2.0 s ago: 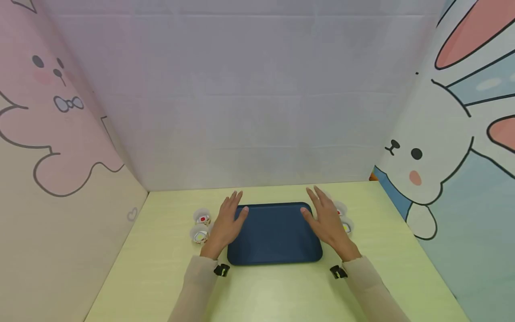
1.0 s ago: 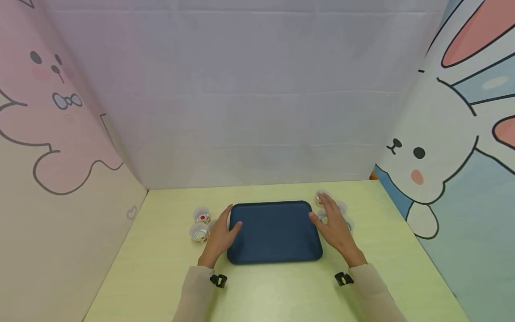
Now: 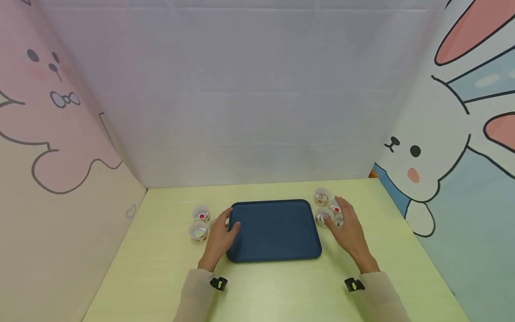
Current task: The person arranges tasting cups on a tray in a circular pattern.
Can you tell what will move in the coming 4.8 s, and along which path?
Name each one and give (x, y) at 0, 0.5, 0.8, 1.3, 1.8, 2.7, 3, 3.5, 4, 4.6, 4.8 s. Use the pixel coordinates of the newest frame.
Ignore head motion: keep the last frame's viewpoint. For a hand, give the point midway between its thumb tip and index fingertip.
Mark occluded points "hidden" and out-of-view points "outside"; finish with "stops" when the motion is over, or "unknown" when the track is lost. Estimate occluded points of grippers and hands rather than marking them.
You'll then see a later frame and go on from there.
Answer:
left hand: (235, 216) (234, 220) (230, 219) (229, 223) (228, 229) (228, 234) stops
right hand: (329, 207) (332, 211) (334, 213) (338, 214) (340, 215) (340, 219) (341, 221) stops

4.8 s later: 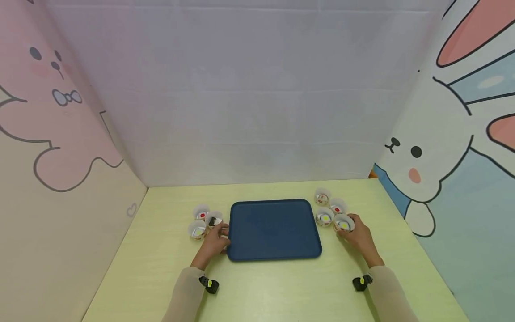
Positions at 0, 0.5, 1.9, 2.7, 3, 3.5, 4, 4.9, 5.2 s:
tasting cup with yellow mark: (344, 224) (348, 224) (346, 220) (328, 208) (320, 206) (307, 203) (295, 202) (284, 199) (281, 199)
right hand: (343, 224) (346, 224) (342, 218) (324, 207) (317, 204) (305, 202) (292, 201) (280, 198) (279, 198)

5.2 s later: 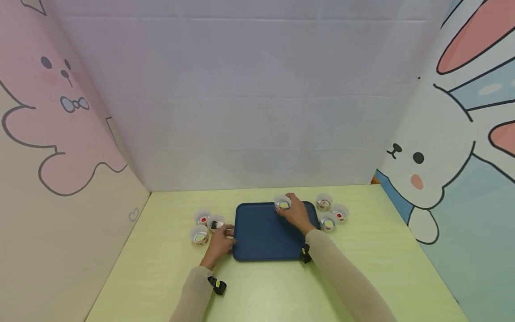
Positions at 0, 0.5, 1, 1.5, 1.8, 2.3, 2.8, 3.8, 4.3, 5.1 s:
right hand: (280, 203) (277, 204) (275, 205) (275, 205) (275, 205) (276, 200) (280, 200) (304, 201) (323, 203) (345, 204)

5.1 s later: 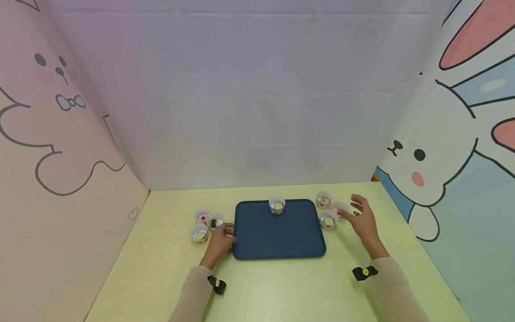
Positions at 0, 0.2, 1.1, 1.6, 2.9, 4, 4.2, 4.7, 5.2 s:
tasting cup with red dot: (340, 211) (340, 211) (340, 211) (340, 210) (344, 209) (355, 201) (355, 199) (351, 197) (339, 199)
right hand: (345, 202) (345, 204) (339, 207) (337, 207) (339, 207) (352, 201) (352, 199) (347, 196) (334, 199)

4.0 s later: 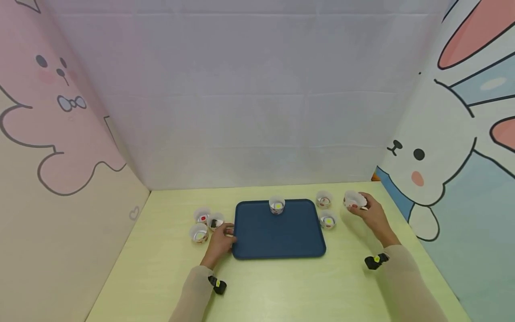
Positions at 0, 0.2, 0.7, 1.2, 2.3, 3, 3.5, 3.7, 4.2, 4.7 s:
tasting cup with red dot: (355, 200) (355, 199) (350, 197) (338, 199) (312, 204) (298, 206) (297, 208) (296, 210) (294, 212) (293, 213)
right hand: (351, 200) (351, 199) (347, 196) (334, 199) (309, 204) (296, 206) (295, 208) (294, 209) (293, 212) (292, 213)

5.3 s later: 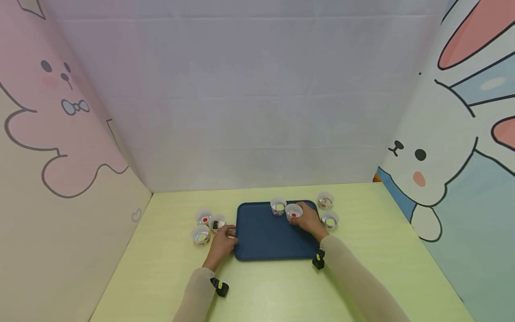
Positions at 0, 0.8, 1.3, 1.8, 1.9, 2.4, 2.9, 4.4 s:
right hand: (292, 213) (294, 211) (295, 208) (300, 204) (301, 203) (311, 200) (323, 200) (329, 215)

